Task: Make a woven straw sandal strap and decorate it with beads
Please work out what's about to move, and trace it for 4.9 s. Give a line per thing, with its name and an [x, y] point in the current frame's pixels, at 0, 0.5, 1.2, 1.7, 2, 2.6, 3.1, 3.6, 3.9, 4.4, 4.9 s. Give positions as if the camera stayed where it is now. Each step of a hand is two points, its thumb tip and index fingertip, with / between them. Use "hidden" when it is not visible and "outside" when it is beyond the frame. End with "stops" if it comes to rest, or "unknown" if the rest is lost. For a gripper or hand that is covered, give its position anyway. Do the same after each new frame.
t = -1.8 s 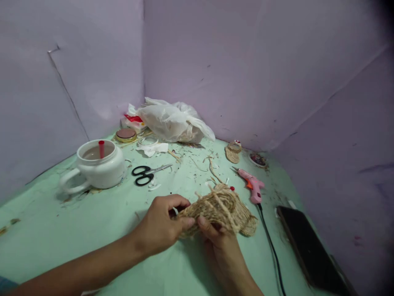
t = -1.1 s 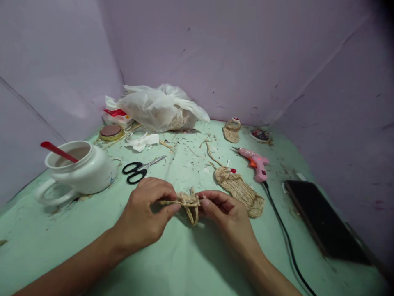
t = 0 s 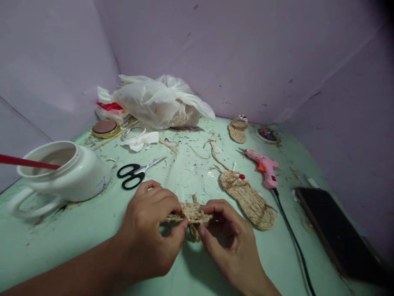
plain woven straw sandal: [190, 215] [190, 213] [187, 214] [188, 215] [186, 215] [192, 209] [192, 207] [186, 207] [187, 208] stops
left hand: [181, 215]/[183, 218] [175, 217]/[183, 217] [176, 219]/[188, 219] [177, 222]/[188, 221] [185, 217]/[180, 219] [184, 205]/[180, 200] [184, 206]/[182, 199] [183, 202]/[182, 197] [181, 209]/[181, 208] [179, 208]/[179, 212] [182, 204]/[179, 208]
right hand: [202, 224]/[203, 214] [201, 226]/[206, 207] [199, 227]/[195, 206] [198, 220]/[201, 192] [193, 217]/[200, 189] [212, 221]/[214, 186] [201, 214]/[207, 186] [203, 209]/[211, 187] [201, 210]/[210, 188] [201, 212]/[210, 188] [205, 210]/[213, 185]

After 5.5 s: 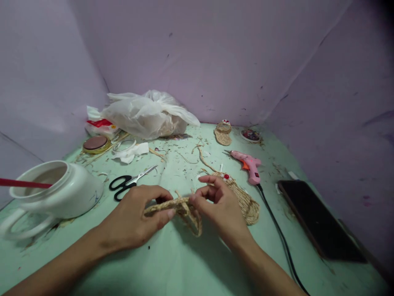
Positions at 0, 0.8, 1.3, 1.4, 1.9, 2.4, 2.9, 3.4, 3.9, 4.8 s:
plain woven straw sandal: [178, 207] [184, 217] [185, 216] [182, 213] [175, 217] [177, 220] [178, 221] [177, 225] [182, 224] [183, 221]
left hand: [172, 208]/[174, 207] [176, 201]/[176, 199] [186, 237]/[178, 191] [179, 234]/[178, 195] [169, 231]/[177, 202] [169, 232]/[182, 207] [171, 210]/[176, 205] [168, 206]/[172, 208] [169, 230]/[179, 215] [172, 231]/[180, 208]
right hand: [189, 194]/[199, 181] [189, 207]/[194, 190] [190, 205]/[197, 197] [181, 215]/[189, 201] [195, 201]/[195, 191] [179, 211]/[192, 191] [177, 213]/[189, 189] [174, 219]/[187, 194] [179, 215]/[196, 193] [183, 215]/[198, 192]

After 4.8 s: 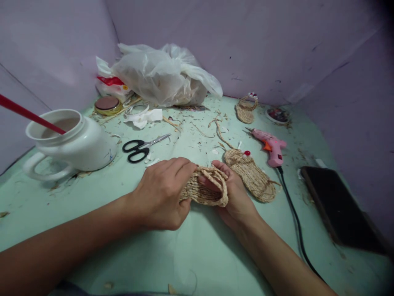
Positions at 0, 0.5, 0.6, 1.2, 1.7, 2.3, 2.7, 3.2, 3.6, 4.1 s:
right hand: [199, 181]/[214, 162] [200, 183]/[214, 162] [200, 182]/[214, 162] [199, 183]/[214, 162] [199, 180]/[215, 162] [200, 182]/[213, 161] [224, 176]/[227, 165] [218, 179]/[204, 169] [217, 182]/[203, 173] [230, 170]/[223, 155]

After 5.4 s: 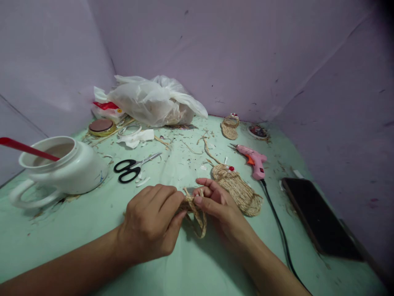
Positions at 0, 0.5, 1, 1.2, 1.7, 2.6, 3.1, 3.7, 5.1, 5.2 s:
left hand: [181, 209]/[185, 201] [178, 210]/[185, 209] [175, 211]/[187, 206] [177, 212]/[187, 207] [177, 213]/[189, 207] [177, 212]/[187, 206] [178, 213]/[188, 206] [175, 211]/[188, 204] [180, 205]/[167, 207] [179, 205]/[166, 208]
right hand: [194, 197]/[198, 183] [192, 203]/[201, 184] [198, 203]/[202, 184] [197, 204]/[204, 185] [197, 203]/[204, 184] [198, 202]/[203, 185] [197, 202]/[204, 185] [203, 193]/[206, 183] [198, 197]/[206, 171] [203, 194]/[211, 171]

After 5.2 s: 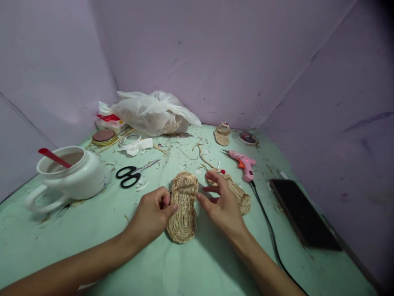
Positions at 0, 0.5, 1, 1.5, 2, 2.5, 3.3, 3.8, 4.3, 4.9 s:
plain woven straw sandal: [183, 207] [182, 206] [182, 201] [187, 203] [189, 207] [189, 213] [198, 200] [198, 199] stops
woven straw sandal with red bead: [235, 192] [235, 192] [235, 192] [235, 192] [235, 192] [235, 192] [222, 193] [223, 193] [223, 193] [224, 183]
left hand: [177, 206]/[165, 209] [177, 201]/[160, 203] [178, 198]/[159, 202] [178, 202]/[161, 208] [178, 206]/[163, 214] [179, 209]/[165, 214] [192, 197]/[183, 197] [193, 198]/[188, 197] [195, 196]/[186, 195] [192, 194]/[182, 193]
right hand: [198, 194]/[205, 174] [259, 172]/[271, 167] [377, 173]/[357, 164] [215, 187]/[224, 177] [201, 187]/[202, 184] [201, 184]/[199, 183] [230, 192]/[230, 192] [231, 192]/[231, 193] [232, 192]/[233, 195] [237, 184]/[236, 185]

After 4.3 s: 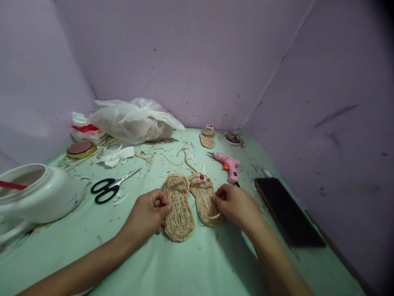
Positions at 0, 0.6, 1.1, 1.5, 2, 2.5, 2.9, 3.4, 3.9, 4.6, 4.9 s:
plain woven straw sandal: [177, 207] [175, 208] [167, 211] [169, 216] [165, 220] [159, 231] [157, 232] [155, 221] [156, 228] [157, 226] [155, 223]
woven straw sandal with red bead: [205, 199] [202, 190] stops
left hand: [174, 207]/[165, 206] [171, 204]/[161, 205] [167, 205]/[150, 209] [168, 208]/[154, 209] [166, 210]/[166, 210] [165, 229]/[173, 219] [163, 232]/[175, 217] [165, 222]/[171, 210] [165, 229]/[174, 216] [164, 228]/[171, 215] [163, 225]/[171, 215]
right hand: [215, 197]/[217, 199] [219, 188]/[218, 189] [179, 201]/[181, 198] [180, 205]/[182, 208] [184, 210]/[181, 217] [181, 218]/[183, 228] [180, 222]/[184, 224] [179, 207]/[176, 200] [168, 210]/[173, 207] [176, 212]/[172, 201] [176, 212]/[170, 207]

